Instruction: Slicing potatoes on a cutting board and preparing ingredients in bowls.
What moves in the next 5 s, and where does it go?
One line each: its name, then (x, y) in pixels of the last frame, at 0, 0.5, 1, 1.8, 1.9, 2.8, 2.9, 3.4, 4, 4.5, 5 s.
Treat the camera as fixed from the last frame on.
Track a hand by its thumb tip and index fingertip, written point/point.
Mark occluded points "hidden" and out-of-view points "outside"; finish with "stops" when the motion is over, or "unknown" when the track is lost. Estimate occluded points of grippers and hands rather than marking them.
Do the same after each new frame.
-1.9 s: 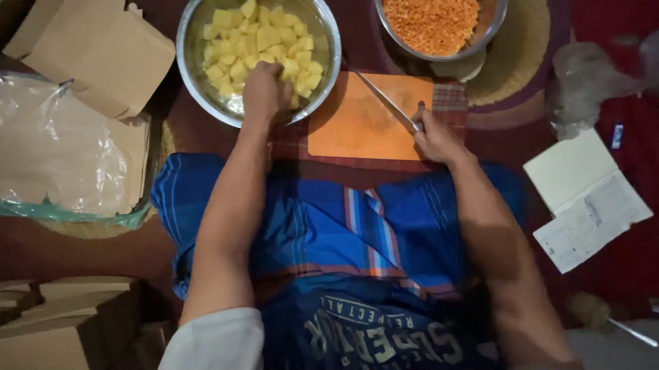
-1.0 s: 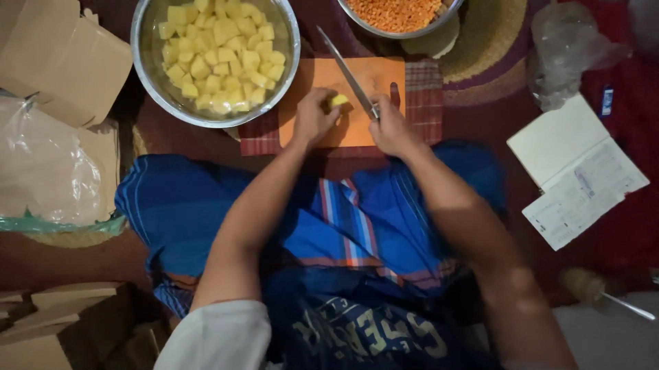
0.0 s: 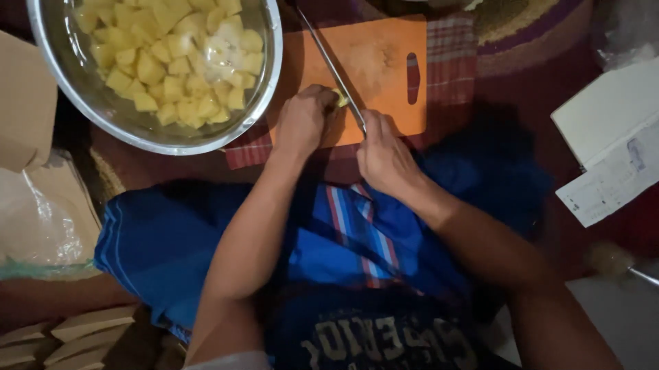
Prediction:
kitchen knife: (340, 84) (336, 88) (332, 84) (329, 77) (329, 75) (349, 93) (340, 101) (335, 98) (334, 91) (337, 93) (360, 90)
left hand: (329, 102)/(339, 104) (327, 105)/(333, 113) (337, 109)/(332, 114) (337, 110)/(337, 107) (335, 110)/(336, 104) (337, 117)/(336, 104) (338, 114)/(337, 104) (336, 113)/(336, 103) (333, 111)/(338, 102) (337, 111)/(336, 106) (334, 117)/(334, 108)
right hand: (363, 143)/(360, 110) (359, 151)/(355, 117) (356, 142)/(356, 119) (349, 124)/(354, 117) (349, 131)/(356, 114) (368, 138)/(372, 124) (359, 143)/(363, 131) (355, 150)/(356, 134) (350, 147)/(352, 123) (349, 133)/(352, 121) (369, 137)/(373, 118)

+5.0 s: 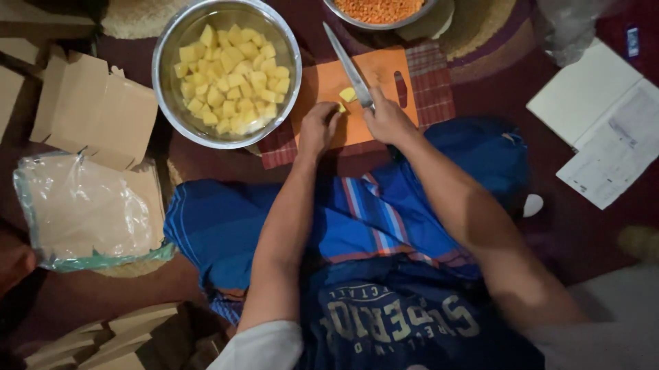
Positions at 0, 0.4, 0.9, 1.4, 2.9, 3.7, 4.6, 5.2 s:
kitchen knife: (354, 78) (337, 97) (336, 91) (334, 94) (352, 70) (358, 82) (334, 91) (334, 88)
thin potato slices: (348, 95) (348, 95) (348, 95) (348, 95) (348, 95) (369, 81) stops
left hand: (341, 113)/(340, 106) (342, 113)/(340, 107) (342, 109)/(341, 105) (341, 110)/(340, 105) (348, 101)/(343, 91) (340, 112)/(339, 107) stops
right hand: (366, 113)/(368, 101) (355, 129)/(356, 119) (353, 129)/(356, 117) (348, 131)/(352, 119) (365, 94)/(368, 88) (367, 111)/(370, 101) (351, 119)/(352, 112) (354, 131)/(351, 113)

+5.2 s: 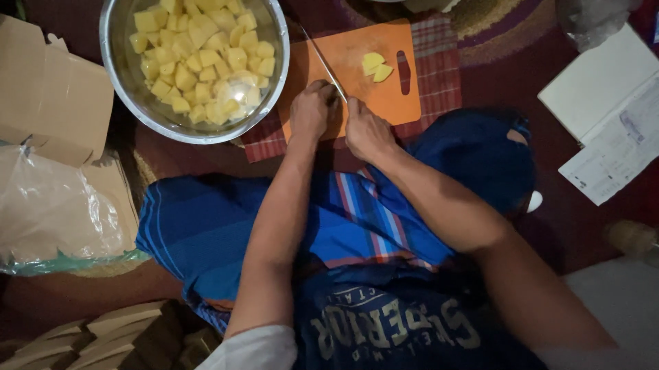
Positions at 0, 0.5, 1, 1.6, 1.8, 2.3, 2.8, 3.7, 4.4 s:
left hand: (338, 102)/(338, 93) (331, 98)/(341, 95) (327, 100)/(341, 95) (324, 96)/(340, 94) (324, 100)/(339, 98) (325, 100)/(340, 99) (323, 101)/(337, 102) (339, 100)/(328, 87) (344, 105)/(337, 90)
right hand: (354, 128)/(351, 105) (347, 106)/(355, 99) (352, 116)/(355, 107) (352, 113)/(354, 108) (346, 106)/(354, 97) (349, 121)/(354, 111) (342, 108)/(350, 101) (356, 111)/(361, 98) (360, 118)/(361, 109)

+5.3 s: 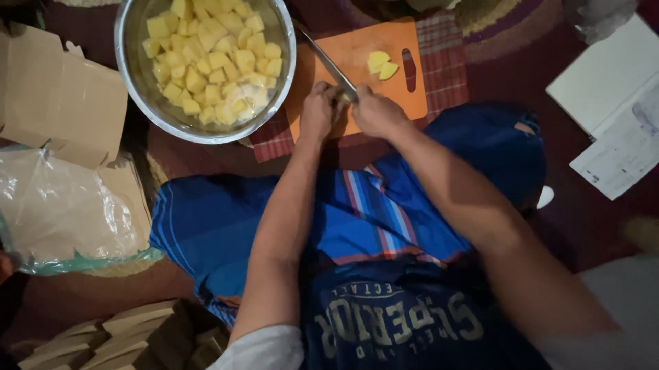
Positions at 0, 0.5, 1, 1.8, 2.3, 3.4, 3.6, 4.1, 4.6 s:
kitchen knife: (339, 76) (340, 86) (333, 80) (333, 89) (340, 78) (342, 85) stops
right hand: (354, 107)/(363, 101) (359, 120)/(365, 110) (348, 110)/(358, 106) (355, 121)/(359, 113) (354, 109)/(360, 99) (356, 115)/(363, 112) stops

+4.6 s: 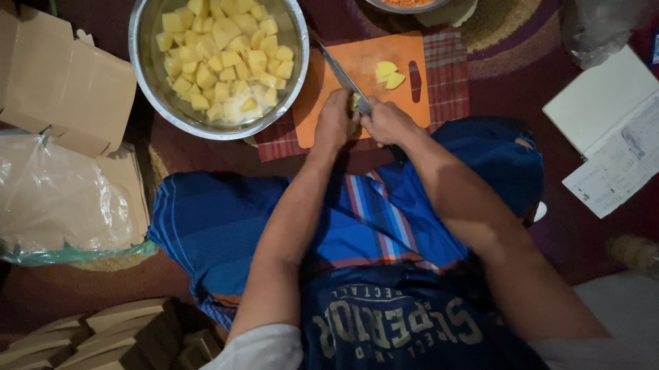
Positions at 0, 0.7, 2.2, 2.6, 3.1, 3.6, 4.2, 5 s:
kitchen knife: (352, 87) (353, 86) (305, 59) (394, 48) (380, 56) (415, 40) (414, 44) (421, 34)
left hand: (356, 114)/(354, 94) (357, 110)/(355, 93) (241, 78)/(215, 53) (340, 94)/(338, 94) (340, 117)/(344, 111) (260, 87)/(256, 77) (256, 76)/(247, 85) (404, 83)/(412, 67)
right hand: (363, 119)/(368, 115) (365, 121)/(366, 114) (324, 87)/(317, 85) (412, 96)/(406, 83) (402, 93)/(399, 73) (433, 88)/(434, 71) (426, 89)/(431, 71) (426, 82)/(430, 63)

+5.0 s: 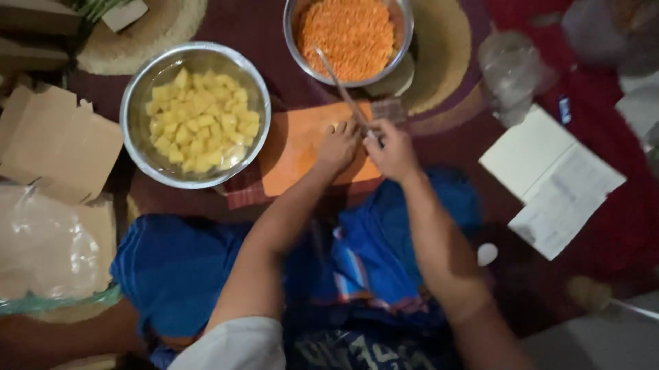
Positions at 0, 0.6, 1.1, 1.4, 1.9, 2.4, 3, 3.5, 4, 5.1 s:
kitchen knife: (354, 106) (325, 117) (321, 132) (324, 135) (318, 139) (316, 142) stops
left hand: (355, 143)/(361, 130) (324, 178)/(328, 174) (312, 165)/(315, 158) (318, 160)/(308, 142) (320, 162)/(318, 151) (311, 160)/(319, 156) (311, 159)/(319, 155) (309, 158)/(317, 153) (317, 160)/(314, 150) (316, 163)/(315, 151)
right hand: (363, 141)/(364, 127) (345, 147)/(346, 134) (339, 155)/(336, 144) (336, 151)/(338, 142) (335, 159)/(332, 146) (333, 162)/(330, 150) stops

